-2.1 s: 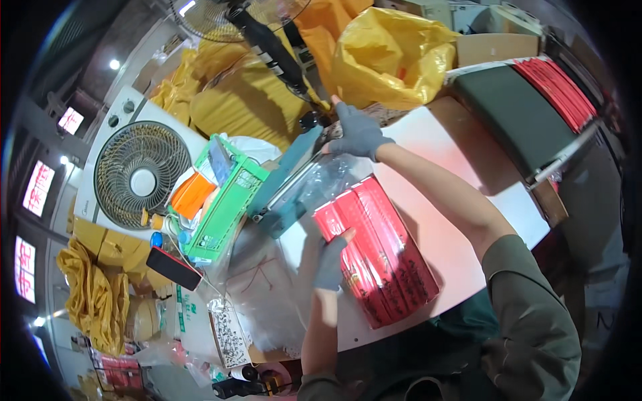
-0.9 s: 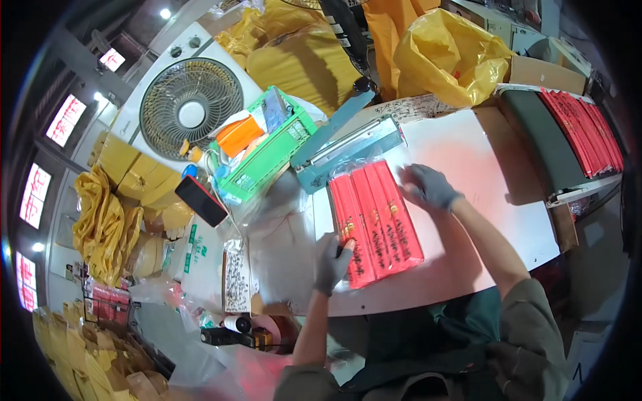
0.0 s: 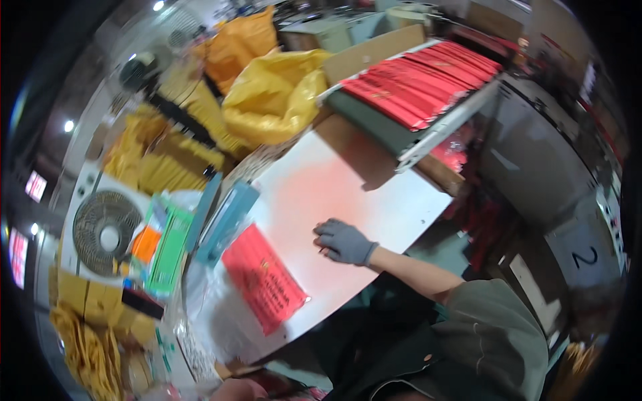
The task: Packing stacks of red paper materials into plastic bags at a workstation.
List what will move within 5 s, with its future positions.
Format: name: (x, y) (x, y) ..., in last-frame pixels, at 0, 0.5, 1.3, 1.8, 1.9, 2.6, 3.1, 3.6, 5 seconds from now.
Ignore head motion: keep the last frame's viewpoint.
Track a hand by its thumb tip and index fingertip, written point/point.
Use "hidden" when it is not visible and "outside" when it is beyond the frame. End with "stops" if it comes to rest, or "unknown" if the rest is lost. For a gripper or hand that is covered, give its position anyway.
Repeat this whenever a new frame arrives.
bundle of red paper sleeves: (421, 82) (415, 86) (403, 124) (376, 135) (362, 143) (345, 193) (352, 298) (298, 265) (332, 333)
left hand: outside/(328, 394) (320, 208)/(311, 199) (314, 183)/(302, 177) (333, 174)/(314, 168) (331, 174)/(310, 168) (325, 184)/(313, 179) (364, 317)/(357, 298) (314, 294)/(262, 247) (263, 321)/(262, 316)
right hand: (325, 251)/(322, 244) (404, 85)/(405, 74) (465, 64)/(471, 62) (402, 101)/(423, 95) (387, 113)/(406, 102) (330, 179)/(348, 155) (367, 319)/(354, 273) (320, 296)/(293, 208) (288, 307)/(278, 307)

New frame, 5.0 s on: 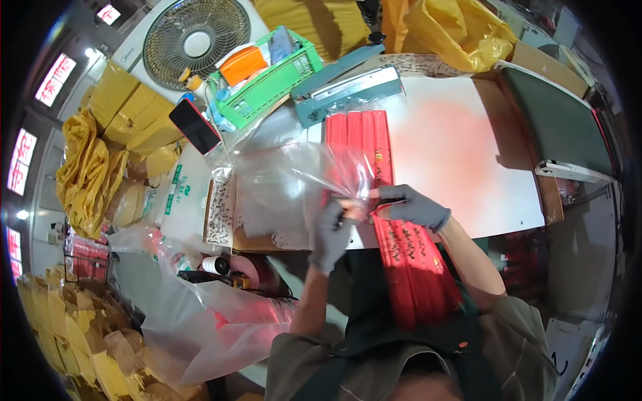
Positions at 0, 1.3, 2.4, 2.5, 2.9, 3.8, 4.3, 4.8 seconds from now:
bagged pack of red paper sleeves: (361, 150) (361, 150) (361, 150) (361, 150) (361, 150) (355, 227) (161, 272) (231, 330)
bundle of red paper sleeves: (413, 263) (471, 161) (385, 141) (382, 131) (376, 130) (333, 224) (144, 262) (228, 319)
small clear plastic bag: (306, 180) (475, 163) (383, 136) (380, 128) (374, 127) (330, 215) (141, 258) (228, 319)
large translucent plastic sack: (213, 326) (213, 326) (213, 326) (213, 326) (213, 326) (213, 326) (227, 330) (221, 327)
left hand: (348, 210)/(351, 204) (432, 126)/(419, 130) (365, 106)/(363, 106) (360, 100)/(353, 99) (354, 100)/(350, 97) (309, 189)/(318, 183) (169, 338)/(161, 325) (171, 344)/(157, 328)
right hand: (387, 211)/(373, 204) (543, 183)/(543, 170) (366, 45)/(378, 12) (375, 51)/(380, 34) (377, 57)/(383, 53) (374, 189)/(352, 195) (146, 251)/(142, 241) (252, 326)/(247, 314)

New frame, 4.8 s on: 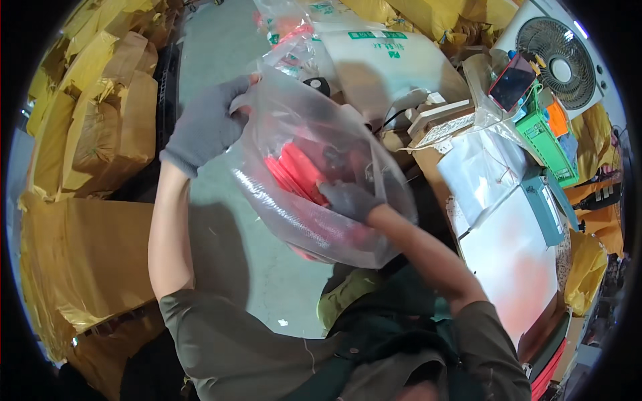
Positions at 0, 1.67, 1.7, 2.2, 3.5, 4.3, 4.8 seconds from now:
large translucent plastic sack: (316, 175) hidden hidden hidden hidden (348, 168) (348, 168)
bundle of red paper sleeves: hidden (533, 352) (530, 351) (505, 328) (506, 303) (484, 298) (499, 313)
left hand: (239, 111)/(251, 77) (499, 261)/(530, 248) (502, 270)/(529, 254) (524, 285)/(539, 276) (535, 305)/(547, 278) (501, 341)/(513, 321) (538, 343)/(560, 302)
right hand: (320, 205)/(321, 188) (553, 354)/(555, 366) (551, 361)/(550, 375) (529, 399)/outside (546, 320)/(543, 329) (501, 348)/(526, 326) (536, 353)/(570, 329)

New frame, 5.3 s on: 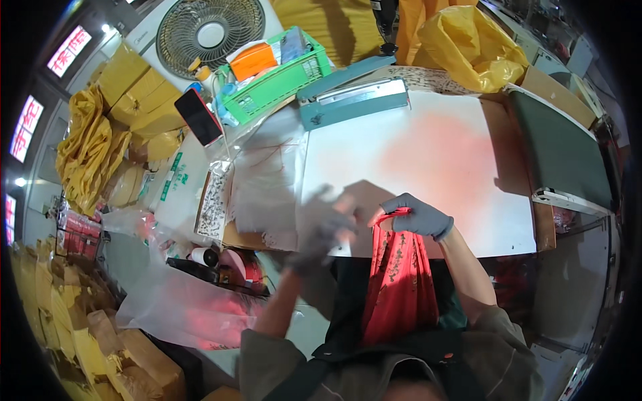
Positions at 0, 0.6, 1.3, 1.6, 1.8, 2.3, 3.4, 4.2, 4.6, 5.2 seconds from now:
teal heat sealer lever: (345, 77) (345, 77) (345, 77) (345, 77) (345, 77) (345, 77) (345, 77) (337, 91) (331, 88) (350, 72)
bundle of red paper sleeves: (399, 276) (392, 278) (392, 281) (392, 280) (393, 284) (389, 263) (380, 162) (371, 148) (361, 149) (360, 162)
small clear plastic bag: (269, 185) (261, 183) (271, 179) (313, 189) (321, 190) (389, 239) (378, 144) (371, 142) (360, 145) (361, 162)
left hand: (337, 228)/(341, 209) (243, 182)/(241, 181) (261, 198)/(266, 195) (308, 211)/(315, 208) (340, 216)/(342, 213) (374, 313)/(360, 308) (386, 156)/(376, 135) (350, 118)/(346, 111) (339, 152)/(350, 146) (362, 151)/(351, 130)
right hand: (386, 228)/(372, 225) (373, 226)/(362, 222) (372, 225)/(362, 217) (370, 224)/(363, 219) (376, 227)/(368, 222) (404, 302)/(405, 271) (375, 96)/(388, 82) (373, 68)/(380, 66) (364, 75)/(373, 59) (447, 202)/(459, 183)

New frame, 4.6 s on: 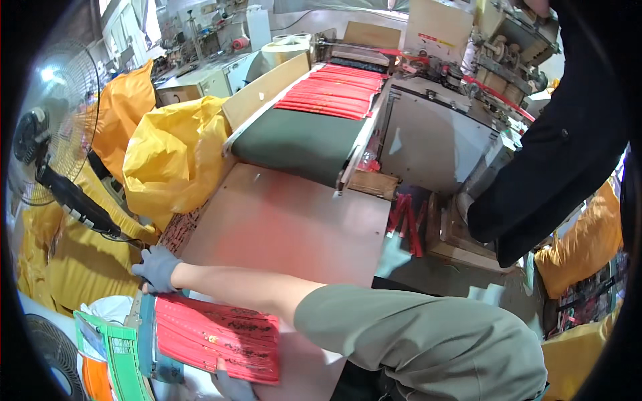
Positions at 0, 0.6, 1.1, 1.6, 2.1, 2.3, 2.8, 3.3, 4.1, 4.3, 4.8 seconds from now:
teal heat sealer lever: (146, 333) (141, 316) stops
bundle of red paper sleeves: (218, 339) (251, 356) (244, 350) stops
small clear plastic bag: (214, 338) (249, 356) (240, 349) stops
left hand: (214, 364)/(211, 347) (222, 350)/(196, 348) (247, 293)/(227, 291) (240, 300)/(223, 296) stops
right hand: (147, 295)/(135, 271) (304, 284)/(291, 263) (300, 286)/(286, 261) (297, 284)/(285, 261) (298, 285)/(284, 260) (298, 285)/(285, 260) (297, 285)/(286, 263) stops

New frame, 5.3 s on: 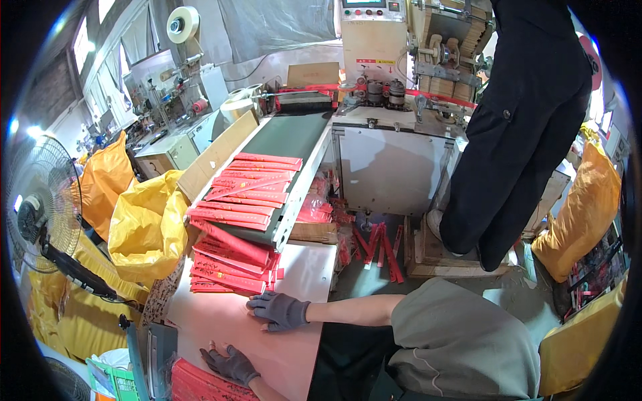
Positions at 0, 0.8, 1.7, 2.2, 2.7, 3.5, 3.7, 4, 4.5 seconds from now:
bundle of red paper sleeves: (240, 223) (240, 223) (240, 223) (211, 249) (205, 275) (248, 351) (234, 378) (242, 388) outside
left hand: (223, 346)/(211, 345) (222, 347)/(211, 347) (225, 350)/(214, 346) (228, 325)/(220, 323) (216, 296)/(196, 298) (316, 376)/(290, 361) (289, 380)/(248, 366) outside/(211, 371) (283, 400)/(259, 396)
right hand: (265, 329)/(252, 312) (266, 329)/(254, 311) (268, 336)/(261, 328) (227, 215)/(230, 197) (214, 255)/(222, 226) (315, 381)/(267, 330) (293, 378)/(234, 313) outside/(217, 328) outside

